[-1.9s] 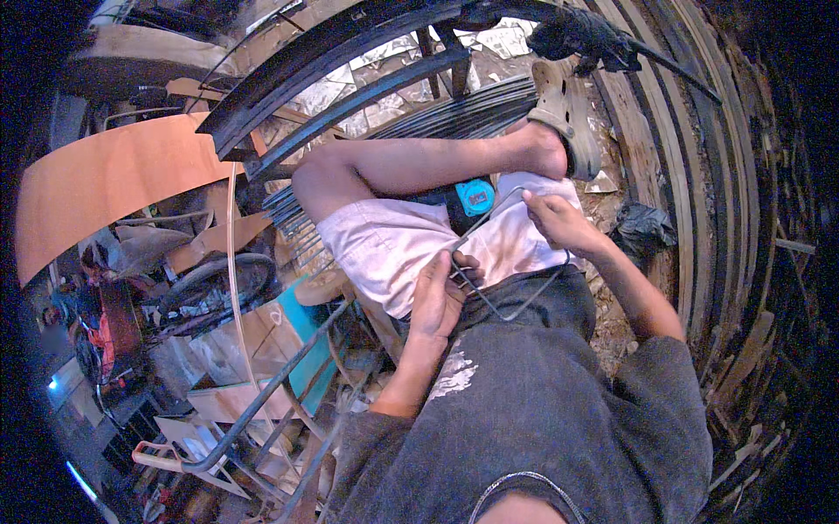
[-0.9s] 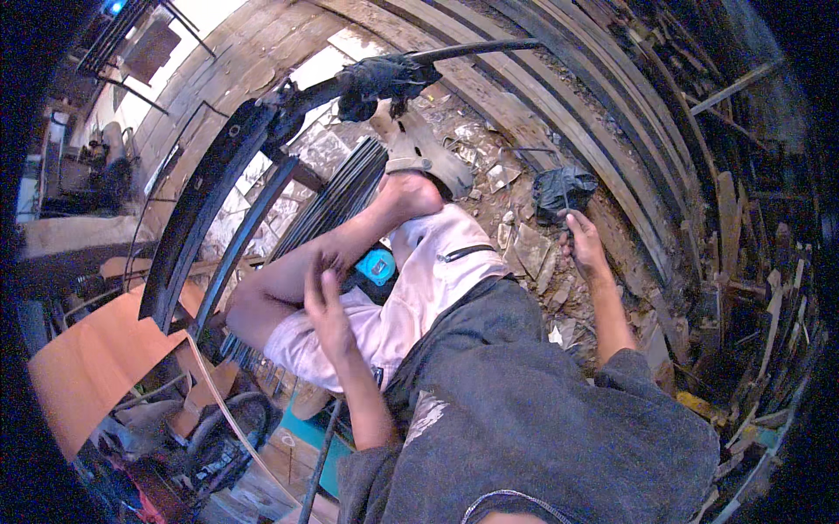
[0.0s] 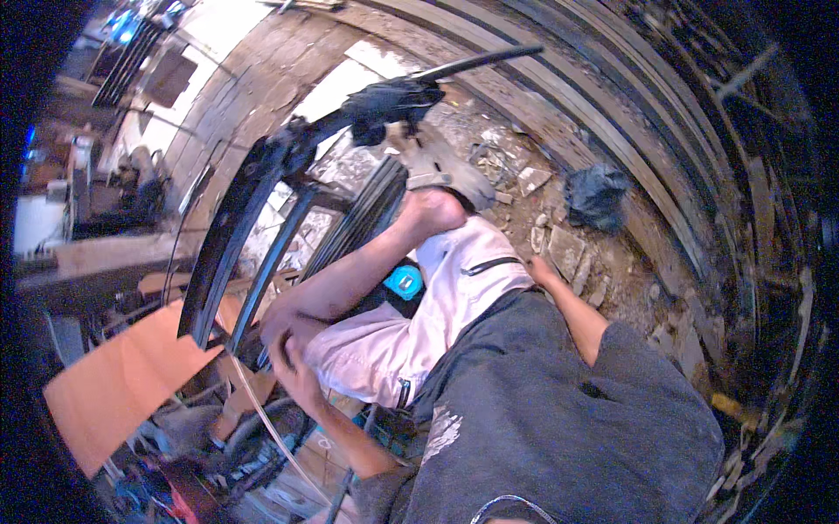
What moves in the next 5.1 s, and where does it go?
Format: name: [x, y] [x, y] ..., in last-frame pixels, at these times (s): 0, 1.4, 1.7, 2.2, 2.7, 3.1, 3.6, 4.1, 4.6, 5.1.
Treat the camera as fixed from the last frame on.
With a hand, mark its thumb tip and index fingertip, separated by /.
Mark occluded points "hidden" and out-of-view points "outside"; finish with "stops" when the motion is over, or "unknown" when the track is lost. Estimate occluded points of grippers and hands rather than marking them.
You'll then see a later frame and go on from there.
thin steel rod: hidden hidden hidden [350, 209] [353, 204] [398, 167] [448, 78] [412, 30] [412, 28] [387, 27]
bender lever wrapped in black cloth: [391, 103] [391, 103] [391, 103] [391, 103] [311, 103] [155, 222] stops
left hand: [292, 338]/[288, 330] [328, 230]/[322, 229] [337, 215]/[333, 212] [349, 219]/[348, 215] [350, 226]/[348, 225] [407, 173]/[406, 157] [416, 109]/[412, 102] [390, 42]/[389, 40] [383, 45]/[383, 41] [383, 45]/[387, 44]
right hand: [516, 264]/[521, 260] [519, 243]/[520, 236] [525, 236]/[522, 226] [504, 182]/[502, 162] [413, 120]/[413, 97] [429, 139]/[441, 133] [557, 13]/[573, 38] outside outside outside

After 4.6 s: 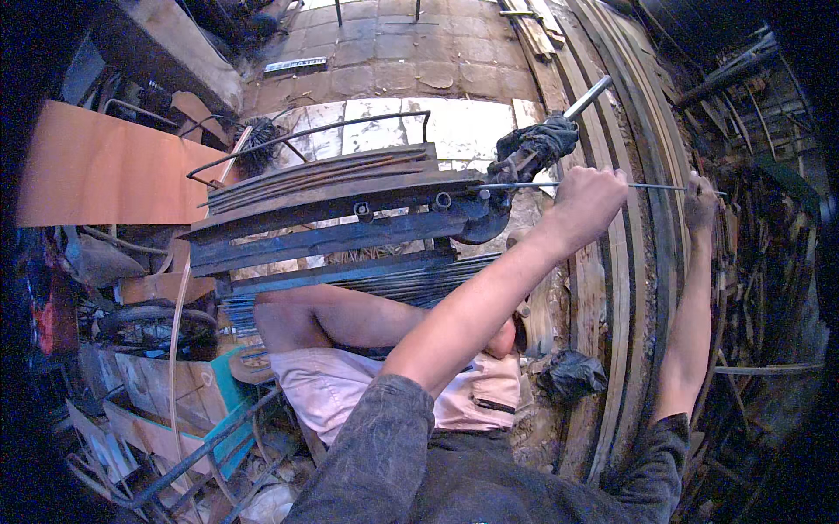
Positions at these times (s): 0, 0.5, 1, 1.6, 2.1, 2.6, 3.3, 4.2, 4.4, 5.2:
thin steel rod: [616, 185] [620, 184] [608, 184] [611, 189] [611, 191] [611, 200] [615, 214] [490, 363] [487, 384] [417, 493]
bender lever wrapped in black cloth: [540, 143] [540, 143] [510, 111] [524, 117] [524, 117] [532, 125] [542, 134] [566, 320] [565, 342] [542, 359]
left hand: [606, 197]/[609, 193] [604, 193]/[605, 194] [599, 196]/[595, 193] [604, 202]/[600, 203] [596, 200]/[598, 199] [595, 207]/[594, 205] [596, 216]/[596, 215] [504, 339]/[501, 329] [506, 352]/[505, 341] outside
right hand: [692, 172]/[692, 175] [644, 138]/[647, 128] [544, 104]/[518, 78] [555, 115]/[537, 85] [549, 114]/[542, 94] [556, 118]/[550, 96] [567, 139]/[551, 106] [572, 303]/[606, 272] [569, 307]/[609, 277] [559, 305]/[598, 283]

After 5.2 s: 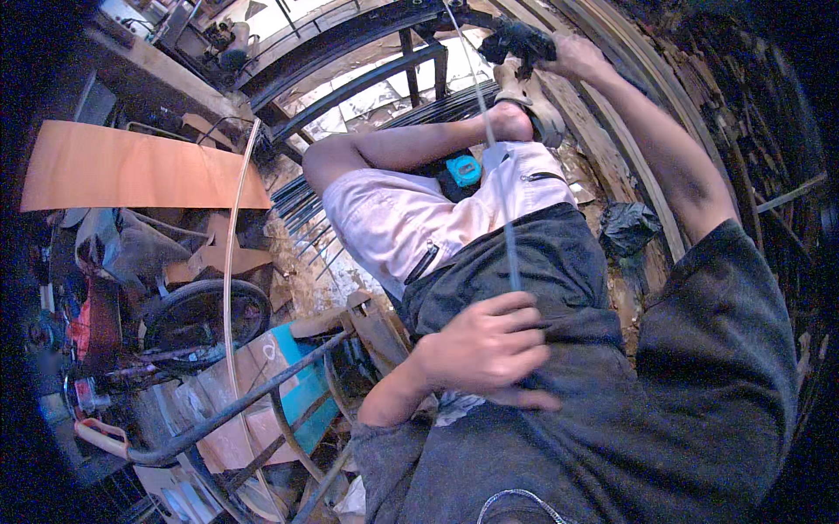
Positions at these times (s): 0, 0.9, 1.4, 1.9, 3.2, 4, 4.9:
thin steel rod: [501, 183] [514, 12] [480, 0] outside outside outside outside
bender lever wrapped in black cloth: [522, 42] outside outside outside outside outside outside
left hand: [546, 405]/[522, 359] [620, 269]/[638, 244] [349, 132]/[348, 126] [359, 33]/[349, 29] [380, 37]/[367, 38] stops
right hand: [539, 67]/[557, 46] [538, 26]/[537, 35] [495, 1]/[498, 5] outside [471, 2]/[490, 3] outside outside

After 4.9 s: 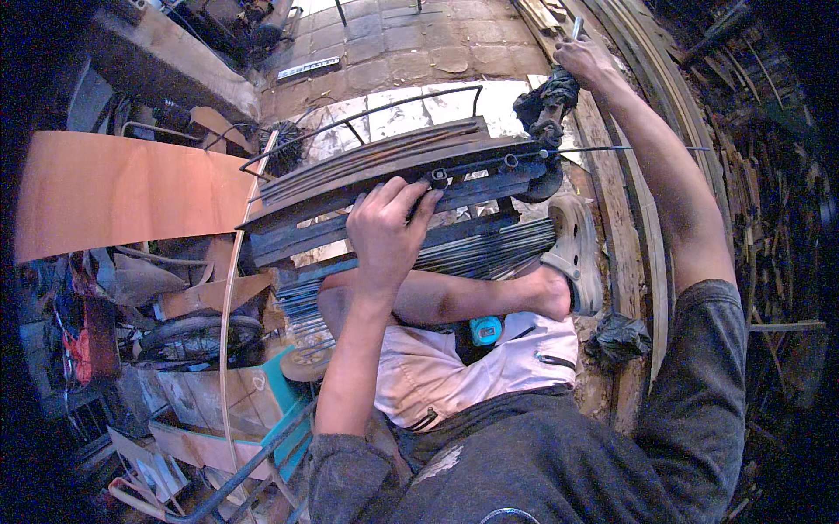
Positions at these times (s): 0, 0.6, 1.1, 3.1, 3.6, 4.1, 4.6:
thin steel rod: [557, 151] [563, 161] [562, 168] [559, 239] [554, 240] [553, 226] [555, 193]
bender lever wrapped in black cloth: [553, 98] [573, 112] [591, 137] [610, 210] [609, 212] [623, 211] [623, 211]
left hand: [439, 196]/[424, 191] [442, 197]/[427, 188] [447, 213]/[425, 183] [580, 440]/[576, 433] [565, 441]/[560, 433] [573, 438]/[567, 431] [546, 415]/[556, 406]
right hand: [567, 63]/[565, 62] [595, 80]/[593, 78] [629, 119]/[631, 121] [647, 240]/[660, 225] [654, 256]/[673, 243] [644, 277]/[663, 260] [552, 252]/[548, 242]

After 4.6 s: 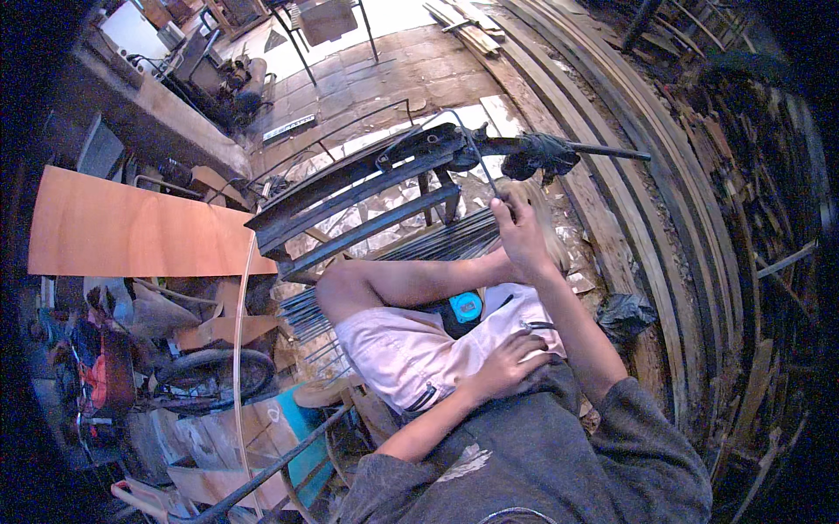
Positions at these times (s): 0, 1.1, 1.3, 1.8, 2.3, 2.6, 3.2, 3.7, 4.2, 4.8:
thin steel rod: [480, 160] [436, 134] [428, 136] [441, 146] [438, 147] [435, 149] [434, 148] [436, 152] [434, 146] [429, 144]
bender lever wrapped in black cloth: [543, 153] [469, 94] [462, 95] [462, 95] [462, 95] [462, 95] [462, 95] [462, 95] [473, 98] [481, 101]
left hand: [540, 368]/[545, 354] [387, 205]/[374, 184] [390, 202]/[380, 181] [403, 203]/[398, 187] [403, 220]/[409, 214] [396, 222]/[404, 219] [403, 217]/[393, 199] [408, 218]/[393, 194] [405, 222]/[386, 198] [409, 223]/[387, 199]
right hand: [490, 206]/[488, 202] [470, 127]/[475, 117] [471, 122]/[478, 116] [482, 131]/[497, 129] [481, 132]/[495, 131] [476, 132]/[495, 133] [480, 131]/[496, 133] [485, 115]/[498, 119] [490, 72]/[468, 57] [488, 63]/[487, 64]

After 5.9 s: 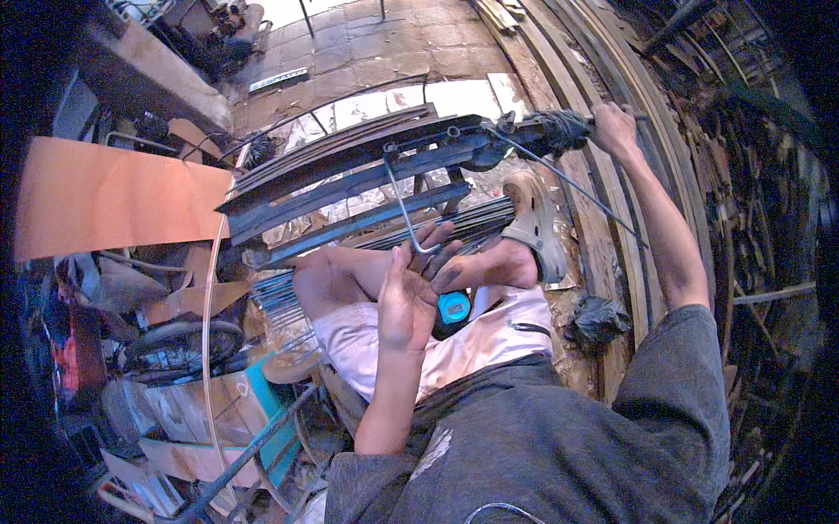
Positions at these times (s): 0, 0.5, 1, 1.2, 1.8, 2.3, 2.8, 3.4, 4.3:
thin steel rod: [452, 136] [453, 139] [449, 140] [450, 140] [450, 140] [451, 140] [448, 137] [448, 130] [487, 200]
bender lever wrapped in black cloth: [551, 132] [566, 158] [560, 175] [561, 182] [560, 181] [559, 193] [572, 178] stops
left hand: [394, 247]/[428, 225] [388, 255]/[425, 229] [390, 257]/[429, 231] [463, 262]/[483, 242] [453, 265]/[467, 238] [392, 253]/[423, 234] [399, 246]/[419, 235] [414, 232]/[414, 216] [423, 276]/[432, 261]
right hand: [594, 120]/[598, 121] [609, 159]/[614, 162] [610, 189]/[616, 186] [605, 199]/[616, 194] [606, 198]/[615, 192] [602, 210]/[614, 204] [561, 232]/[568, 211] [519, 212]/[508, 210] [532, 197]/[521, 209]

